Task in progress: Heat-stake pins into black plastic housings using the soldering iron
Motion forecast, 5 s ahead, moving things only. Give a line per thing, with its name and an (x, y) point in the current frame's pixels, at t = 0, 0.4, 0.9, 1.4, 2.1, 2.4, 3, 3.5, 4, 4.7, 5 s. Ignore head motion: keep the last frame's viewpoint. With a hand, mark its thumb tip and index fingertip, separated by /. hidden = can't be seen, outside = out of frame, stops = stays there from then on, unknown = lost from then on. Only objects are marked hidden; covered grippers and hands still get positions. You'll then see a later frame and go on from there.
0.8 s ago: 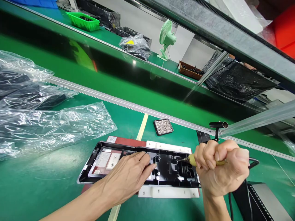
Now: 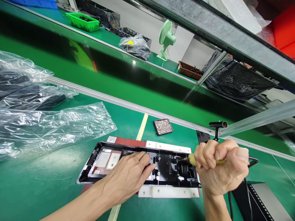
right hand: (241, 144)/(221, 161) (241, 144)/(220, 161) (238, 144)/(220, 160) (235, 143)/(220, 160) (231, 141)/(217, 158) (230, 141)/(217, 158) (232, 142)/(217, 158) (229, 140)/(218, 158) (232, 140)/(219, 156) (236, 142)/(223, 157) (229, 141)/(219, 155)

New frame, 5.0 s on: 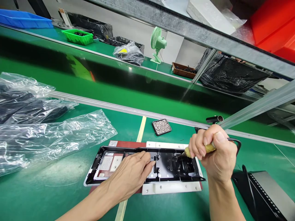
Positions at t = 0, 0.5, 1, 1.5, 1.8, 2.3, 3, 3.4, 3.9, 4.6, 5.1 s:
yellow-handled soldering iron with black cord: (197, 150) (205, 153) (183, 170) (173, 169) (169, 167) (175, 169) (182, 167) (187, 172) (195, 171) (192, 168) (190, 167)
left hand: (151, 160)/(145, 169) (149, 160)/(144, 169) (150, 160)/(146, 168) (150, 160)/(145, 169) (150, 160)/(145, 168) (147, 151)/(146, 163) (184, 158)/(188, 166) (185, 141)/(184, 164) (194, 143)/(190, 171) (194, 145)/(188, 172) (196, 146)/(194, 173)
right hand: (215, 131)/(208, 145) (235, 134)/(227, 149) (215, 141)/(202, 165) (193, 140)/(188, 162) (189, 141)/(184, 164) (175, 147)/(167, 164) (179, 167)/(187, 128) (202, 171)/(209, 154) (191, 178)/(197, 161) (190, 179)/(193, 162) (192, 180)/(193, 162)

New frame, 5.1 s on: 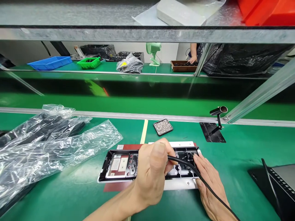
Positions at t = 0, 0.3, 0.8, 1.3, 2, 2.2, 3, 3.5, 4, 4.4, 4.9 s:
yellow-handled soldering iron with black cord: (161, 160) (164, 159) (165, 159) (164, 156) (166, 154) (165, 154) (163, 157) (164, 158) stops
left hand: (159, 140)/(173, 166) (160, 140)/(172, 167) (164, 141)/(172, 168) (159, 142)/(172, 169) (163, 140)/(172, 169) (162, 142)/(173, 169) (160, 145)/(173, 171) (160, 144)/(173, 169) (158, 144)/(171, 167) (157, 143)/(169, 166) (157, 141)/(168, 168)

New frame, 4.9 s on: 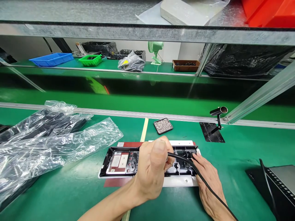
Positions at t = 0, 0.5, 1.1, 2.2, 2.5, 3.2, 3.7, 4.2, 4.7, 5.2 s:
left hand: (158, 138)/(167, 165) (152, 135)/(165, 162) (159, 135)/(166, 162) (154, 136)/(165, 161) (155, 133)/(165, 162) (158, 136)/(165, 162) (154, 134)/(164, 163) (156, 135)/(166, 161) (160, 136)/(164, 161) (161, 136)/(164, 161)

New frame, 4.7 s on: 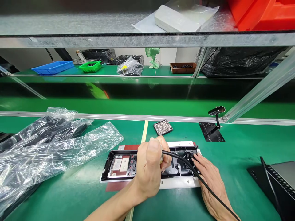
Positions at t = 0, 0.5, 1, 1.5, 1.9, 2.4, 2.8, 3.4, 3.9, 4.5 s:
left hand: (158, 137)/(164, 161) (159, 137)/(163, 161) (160, 137)/(165, 165) (156, 141)/(169, 146) (153, 138)/(171, 143) (158, 136)/(171, 147) (158, 134)/(165, 147) (155, 134)/(163, 149) (157, 137)/(160, 155) (156, 136)/(159, 156)
right hand: (198, 176)/(193, 160) (196, 175)/(194, 159) (172, 174)/(157, 126) (145, 140)/(136, 154) (143, 144)/(136, 155) (149, 141)/(140, 152) (151, 141)/(140, 152) (149, 145)/(146, 156) (152, 147)/(142, 154) (151, 146)/(142, 153)

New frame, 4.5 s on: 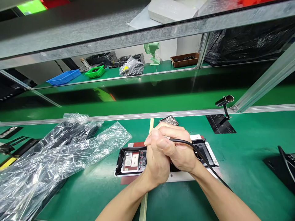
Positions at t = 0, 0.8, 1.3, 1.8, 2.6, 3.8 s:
left hand: (160, 131)/(166, 150) (160, 129)/(165, 147) (155, 131)/(170, 147) (155, 131)/(170, 149) (157, 132)/(172, 149) (160, 132)/(168, 150)
right hand: (155, 140)/(148, 148) (155, 139)/(151, 150) (155, 138)/(156, 151) (155, 139)/(151, 149) stops

